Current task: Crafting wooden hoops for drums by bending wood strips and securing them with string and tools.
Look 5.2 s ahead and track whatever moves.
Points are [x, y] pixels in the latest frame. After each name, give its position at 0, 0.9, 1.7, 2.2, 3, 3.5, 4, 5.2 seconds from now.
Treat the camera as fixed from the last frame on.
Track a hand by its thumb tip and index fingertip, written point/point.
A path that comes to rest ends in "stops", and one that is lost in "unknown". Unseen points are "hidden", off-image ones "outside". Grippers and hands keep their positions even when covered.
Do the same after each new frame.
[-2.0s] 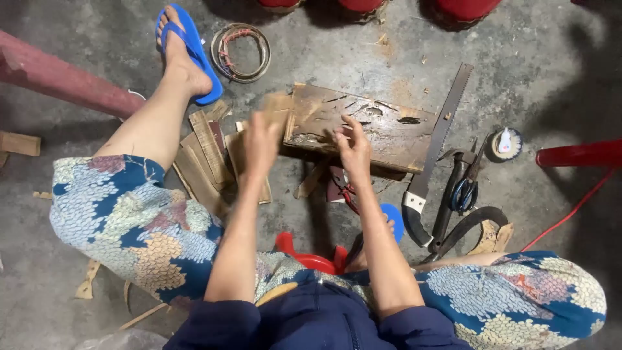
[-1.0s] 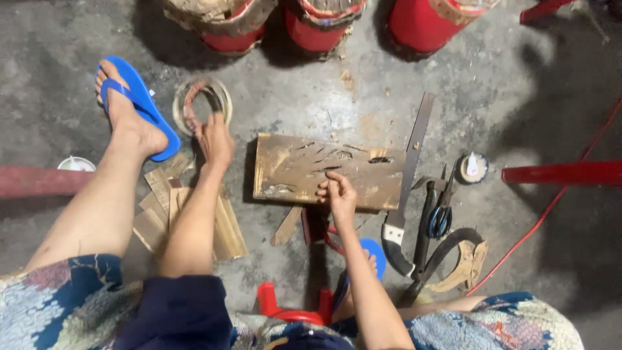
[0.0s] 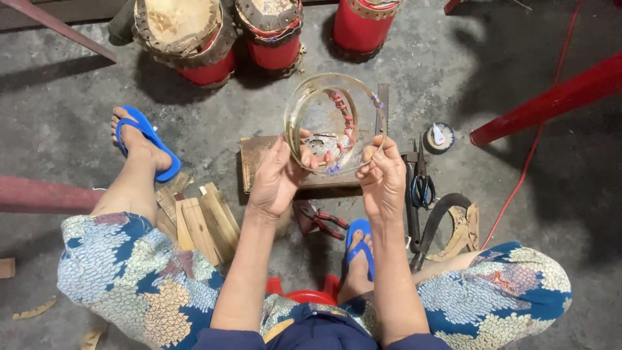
small hoop bound with red string: [324, 126] [313, 139] [291, 132] [287, 126] [325, 146] [296, 166] [279, 160] [303, 170]
large pale hoop with purple string: [335, 123] [395, 177] [421, 158] [360, 148] [332, 149] stops
small dark green hoop: [321, 128] [313, 141] [404, 149] [349, 155] [338, 154] [329, 154] stops
left hand: [286, 143]/[306, 131] [268, 144]/[288, 135] [251, 142]/[261, 136] [248, 141]/[256, 132] [264, 139]/[256, 121] [280, 150]/[286, 143] [246, 141]/[250, 129] [295, 155]/[297, 148]
right hand: [376, 152]/[376, 139] [359, 137]/[350, 133] [386, 140]/[380, 140] [352, 170]/[355, 167] [348, 141]/[335, 152] [322, 166]/[329, 135] [292, 183]/[301, 188] [365, 151]/[355, 164]

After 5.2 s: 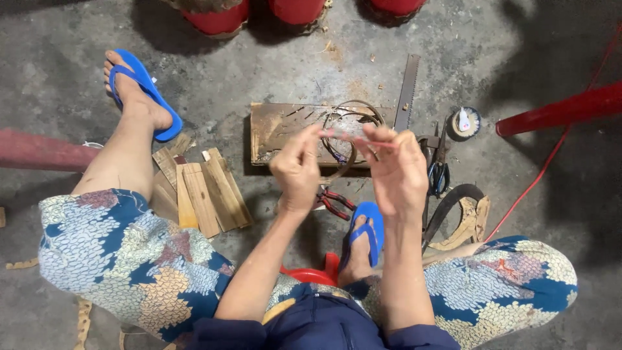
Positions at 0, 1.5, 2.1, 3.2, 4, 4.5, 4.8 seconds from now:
small hoop bound with red string: [330, 156] [340, 179] [330, 174] [327, 158] [341, 182] [328, 194] [342, 189]
left hand: [318, 134]/[323, 126] [308, 145]/[320, 138] [300, 140]/[310, 135] [297, 151]/[304, 184] [337, 151]/[346, 150] [340, 168]/[337, 156] [346, 159]/[359, 142]
right hand: [406, 140]/[391, 154] [382, 133]/[380, 144] [335, 159]/[342, 142] [354, 140]/[349, 148] [388, 132]/[370, 129] [344, 157]/[340, 159] [381, 130]/[374, 139]

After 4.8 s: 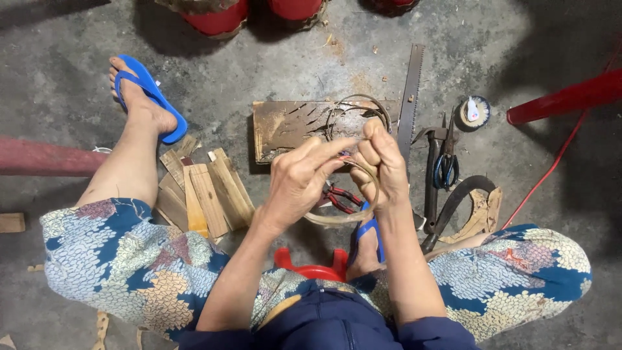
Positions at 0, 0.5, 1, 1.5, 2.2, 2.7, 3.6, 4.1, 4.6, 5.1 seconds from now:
small hoop bound with red string: [338, 190] [317, 158] [335, 156] [356, 162] [309, 128] [334, 171] [320, 158] [319, 155] [321, 156] [328, 161]
left hand: [341, 159]/[353, 142] [291, 130]/[298, 120] [321, 147]/[323, 133] [327, 154]/[340, 139] [324, 150]/[327, 146] [355, 185]/[351, 182] [307, 147]/[309, 135] [316, 156]/[311, 144] [320, 160]/[316, 149] [327, 165]/[324, 157]
right hand: [376, 128]/[370, 137] [376, 147]/[355, 146] [322, 152]/[319, 157] [349, 155]/[345, 169] [358, 164]/[352, 158] [373, 139]/[370, 141] [328, 165]/[327, 151] [327, 170]/[328, 173] [329, 170]/[333, 176] [333, 165]/[334, 173]

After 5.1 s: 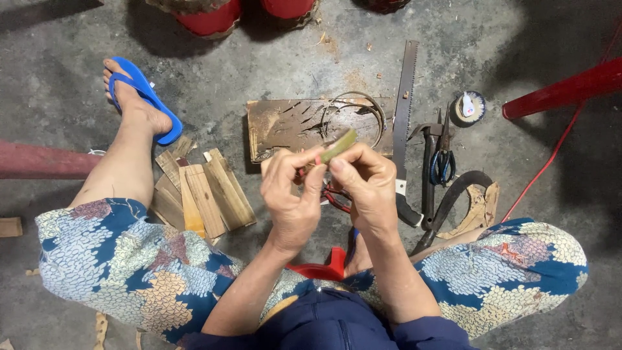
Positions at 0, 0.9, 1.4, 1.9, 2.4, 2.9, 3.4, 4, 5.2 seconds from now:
small hoop bound with red string: [324, 157] [342, 168] [336, 179] [333, 175] [330, 165] [348, 150] [341, 140] [330, 137] [363, 128]
large pale hoop with purple string: [353, 122] [353, 122] [353, 122] [353, 122] [353, 122] [353, 122] [353, 122] [353, 122] [340, 127]
left hand: [323, 162]/[319, 154] [348, 176]/[346, 165] [337, 187]/[342, 182] [338, 185]/[337, 172] [307, 150]/[317, 145] [306, 151]/[323, 140] [307, 155]/[312, 139] [292, 139]/[309, 132] [307, 139]/[305, 145]
right hand: [329, 161]/[330, 170] [351, 152]/[349, 161] [444, 108]/[415, 128] [356, 157]/[364, 173] [341, 161]/[341, 122] [375, 119]/[375, 111] [383, 115]/[371, 105] [360, 123]/[362, 108] [393, 128]/[395, 121]

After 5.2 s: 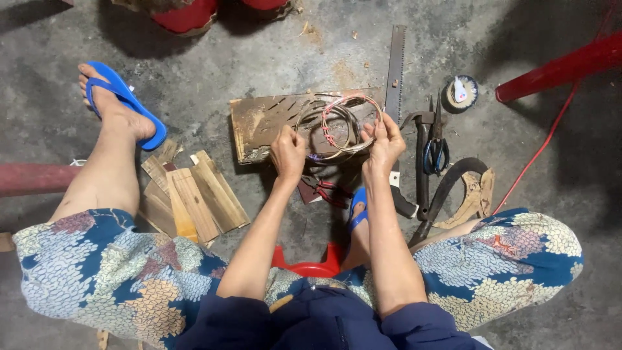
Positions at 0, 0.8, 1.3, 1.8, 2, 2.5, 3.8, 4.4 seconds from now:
small hoop bound with red string: [352, 123] [353, 128] [352, 126] [348, 128] [345, 128] [366, 113] [257, 133] [257, 133]
large pale hoop with purple string: [328, 124] [330, 123] [330, 123] [327, 124] [327, 124] [284, 104] [279, 93] [305, 182]
left hand: [296, 137]/[294, 143] [315, 142]/[311, 127] [318, 143]/[314, 130] [317, 141]/[314, 127] [312, 140]/[310, 126] [269, 135]/[265, 123] [268, 147]/[267, 130] [261, 149]/[271, 134]
right hand: [382, 122]/[384, 115] [382, 120]/[385, 113] [387, 120]/[388, 112] [382, 117]/[381, 109] [380, 115]/[380, 107] [378, 126]/[380, 121] [336, 135]/[317, 141] [372, 152]/[336, 146]

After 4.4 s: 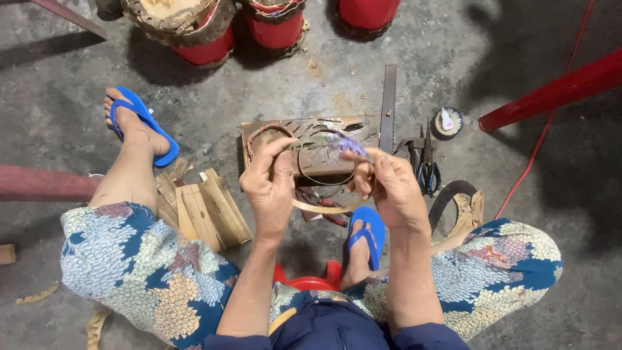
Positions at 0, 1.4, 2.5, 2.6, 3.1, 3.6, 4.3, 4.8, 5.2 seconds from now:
large pale hoop with purple string: [328, 173] [321, 158] [328, 136] [331, 138] [356, 180] [356, 183] [360, 171] [357, 161] [353, 143]
left hand: [288, 149]/[295, 137] [269, 152]/[279, 141] [341, 176]/[346, 172] [342, 177]/[348, 173] [320, 170]/[333, 166] [313, 166]/[329, 161] [289, 149]/[314, 138] [314, 166]/[327, 156] [298, 154]/[311, 146]
right hand: [381, 155]/[348, 152] [399, 144]/[379, 134] [347, 167]/[348, 169] [369, 157]/[364, 171] [438, 146]/[413, 143] [380, 153]/[385, 141] [402, 138]/[402, 135] [412, 133]/[404, 132] [411, 144]/[395, 145]

